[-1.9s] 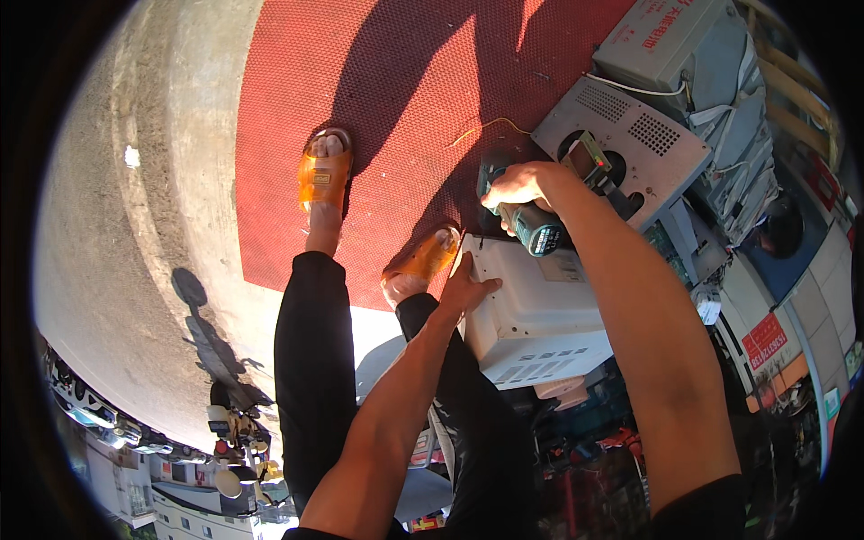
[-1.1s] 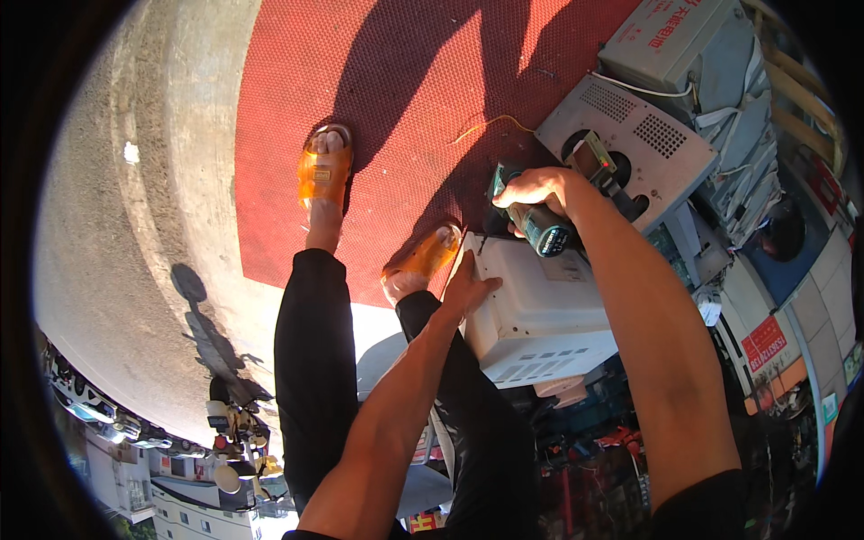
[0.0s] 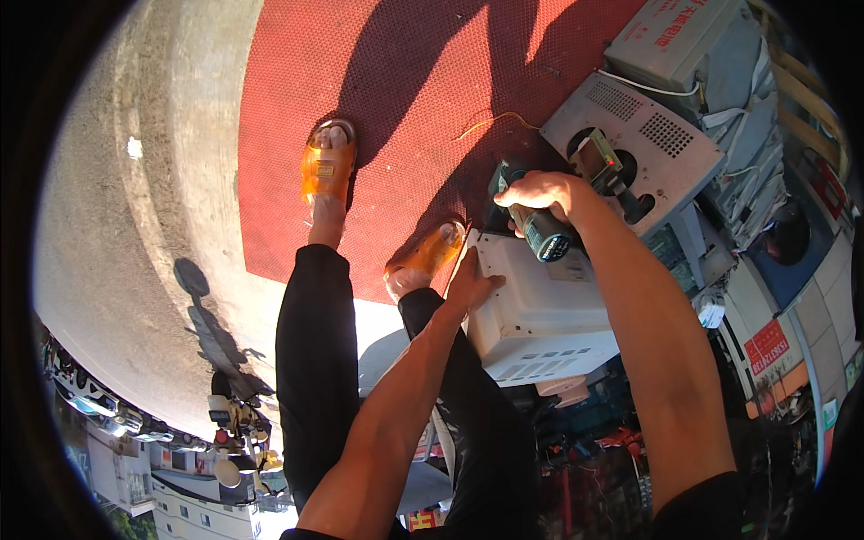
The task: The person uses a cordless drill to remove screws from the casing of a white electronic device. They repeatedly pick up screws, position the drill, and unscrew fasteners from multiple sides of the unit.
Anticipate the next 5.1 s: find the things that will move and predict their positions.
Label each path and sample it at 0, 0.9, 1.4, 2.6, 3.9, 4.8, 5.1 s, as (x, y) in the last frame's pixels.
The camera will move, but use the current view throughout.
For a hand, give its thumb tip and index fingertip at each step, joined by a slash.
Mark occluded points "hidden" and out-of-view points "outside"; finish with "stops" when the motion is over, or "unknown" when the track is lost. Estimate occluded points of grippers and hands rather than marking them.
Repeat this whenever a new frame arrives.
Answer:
teal cordless drill: (531, 219) (532, 239) (536, 244) (538, 249) (537, 234) stops
left hand: (501, 276)/(474, 247) (465, 218)/(470, 210) (455, 223)/(458, 212) (462, 233)/(466, 218) (462, 235)/(468, 216) (496, 276)/(472, 254) (497, 276)/(472, 252)
right hand: (496, 202)/(508, 211) (507, 236)/(524, 232) (513, 241)/(522, 247) (515, 250)/(523, 242) (509, 234)/(530, 249) (501, 217)/(518, 229) (503, 216)/(520, 234)

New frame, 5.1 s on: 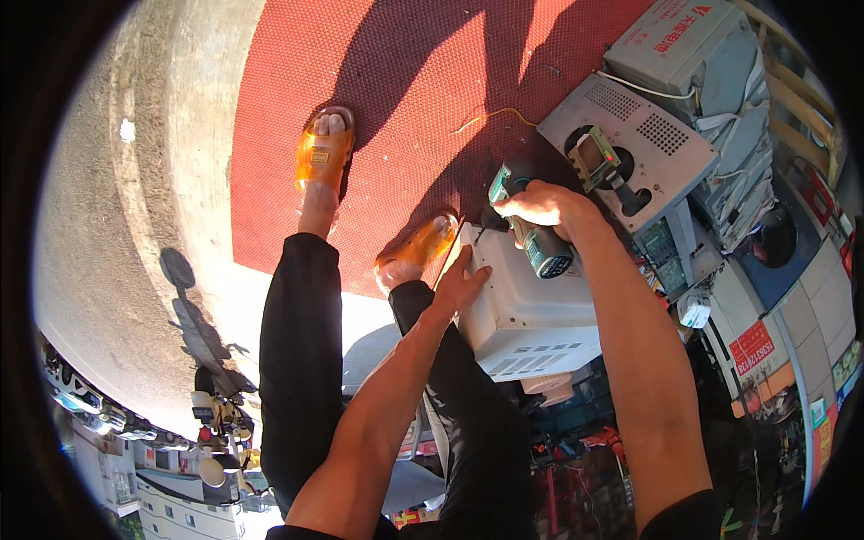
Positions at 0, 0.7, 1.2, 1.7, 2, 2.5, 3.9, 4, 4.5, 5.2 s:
teal cordless drill: (528, 227) (528, 222) (536, 215) (535, 215) (530, 217) (546, 325) (408, 444) (420, 446) (548, 445) (554, 387)
left hand: (489, 270)/(464, 246) (487, 271)/(463, 248) (489, 271)/(464, 248) (488, 271)/(464, 248) (483, 267)/(466, 248) (346, 211)/(346, 202) (321, 392)/(315, 348) (302, 370)/(296, 349) (573, 352)/(571, 336) (575, 273)/(574, 269)
right hand: (499, 209)/(515, 227) (498, 204)/(509, 218) (502, 195)/(510, 204) (502, 194)/(507, 209) (493, 198)/(506, 210) (521, 339)/(539, 323) (395, 448)/(407, 442) (413, 446)/(422, 442) (556, 445)/(553, 434) (557, 387)/(555, 380)

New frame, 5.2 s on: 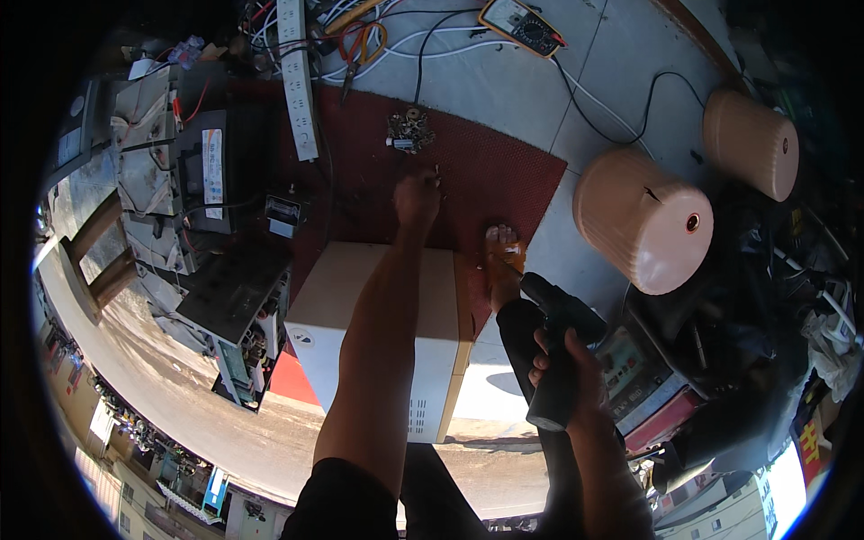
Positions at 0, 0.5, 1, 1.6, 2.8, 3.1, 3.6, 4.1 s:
teal cordless drill: (562, 340) (562, 341) (548, 347) (536, 346) (519, 343) stops
clump of screws and small metal parts: (409, 130) (409, 130) (415, 125) (423, 124) (425, 123) (419, 128) (417, 131) (423, 134)
left hand: (432, 184)/(432, 180) (415, 158)/(411, 151) (413, 130)/(400, 115) (419, 121)/(414, 106) (416, 122)/(415, 114) (407, 133)/(405, 122) (408, 125)/(403, 114) (420, 118)/(419, 105)
right hand: (573, 329)/(545, 332) (575, 326)/(546, 331) (560, 335)/(531, 341) (546, 334)/(519, 341) (520, 336)/(505, 336) stops

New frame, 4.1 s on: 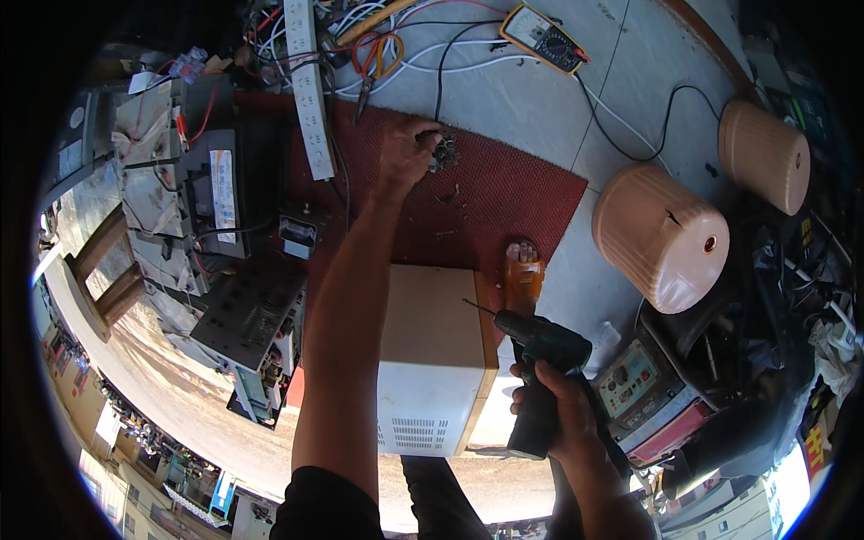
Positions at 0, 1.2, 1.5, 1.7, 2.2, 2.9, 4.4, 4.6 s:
teal cordless drill: (543, 369) (536, 372) (536, 375) (540, 373) (546, 375) (384, 490) (286, 452) (285, 447)
clump of screws and small metal parts: (443, 153) (439, 177) (437, 179) (438, 179) (431, 178) (431, 178) hidden hidden
left hand: (439, 135)/(437, 121) (428, 169)/(427, 155) (423, 161)/(424, 158) (420, 162)/(417, 164) (397, 134)/(397, 132) (310, 449)/(313, 444) (377, 437)/(384, 426) (383, 432)/(383, 425)
right hand: (545, 365)/(525, 364) (531, 370)/(518, 367) (532, 371)/(518, 366) (536, 371)/(523, 370) (548, 370)/(531, 363) (388, 513)/(381, 479) (290, 457)/(294, 450) (292, 451)/(296, 449)

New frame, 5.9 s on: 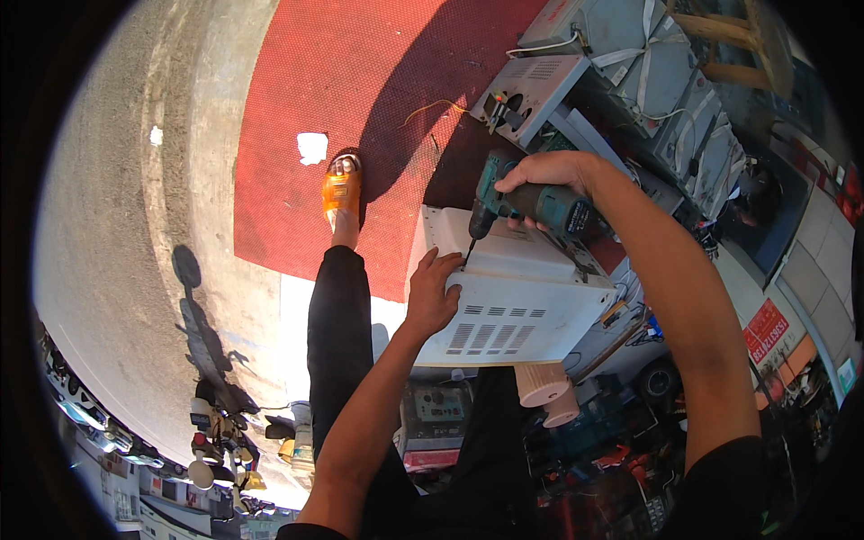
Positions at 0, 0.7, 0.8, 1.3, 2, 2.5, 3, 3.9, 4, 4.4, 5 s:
teal cordless drill: (524, 200) (530, 197) (530, 198) (525, 197) (526, 201) (527, 199) (539, 204) (562, 209) (568, 213) (553, 232) (532, 220)
small metal screw: (464, 265) (465, 266) (465, 266) (463, 267) (463, 271) (458, 266) (470, 242) (472, 230) (489, 231) (479, 253) (470, 254)
left hand: (454, 288)/(461, 259) (459, 283)/(460, 262) (459, 283)/(460, 262) (460, 282)/(461, 263) (459, 289)/(459, 269) (457, 292)/(457, 267) (457, 298)/(456, 270) (439, 270)/(436, 266) (432, 246)/(432, 249) (404, 223)/(409, 215) (402, 219)/(409, 220)
right hand: (497, 188)/(499, 208) (505, 187)/(507, 208) (504, 187)/(507, 207) (502, 186)/(504, 206) (505, 190)/(514, 214) (508, 193)/(515, 215) (529, 202)/(536, 225) (561, 217)/(548, 222) (563, 220)/(553, 223) (551, 240)/(546, 244) (525, 228)/(529, 242)

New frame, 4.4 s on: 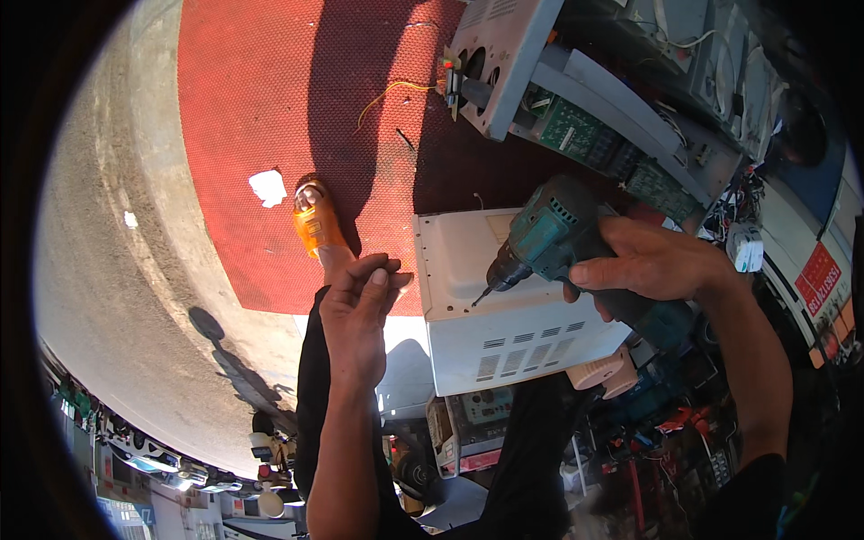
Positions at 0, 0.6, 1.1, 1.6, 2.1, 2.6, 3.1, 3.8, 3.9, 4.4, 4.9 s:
teal cordless drill: (578, 254) (544, 239) (516, 222) (518, 217) (517, 215) (516, 213) (515, 211) (508, 208) (503, 205) (515, 218) (688, 324)
small metal screw: (474, 305) (462, 308) (459, 310) (461, 310) (461, 312) (461, 311) (460, 312) (463, 311) (466, 312) (474, 303) (564, 330)
left hand: (377, 271)/(381, 257) (372, 267)/(384, 262) (378, 266)/(391, 263) (377, 266)/(391, 263) (374, 264)/(387, 258) (367, 264)/(379, 257) (434, 319)/(448, 308) (429, 346)/(455, 306) (428, 347)/(452, 308) (431, 319)/(423, 311) (529, 346)/(529, 331)
right hand: (574, 275)/(570, 266) (534, 261)/(546, 267) (495, 239)/(520, 248) (501, 236)/(539, 231) (502, 245)/(537, 241) (507, 253)/(534, 246) (502, 251)/(533, 246) (492, 248)/(527, 247) (486, 246)/(518, 246) (499, 261)/(529, 252) (682, 376)/(671, 339)

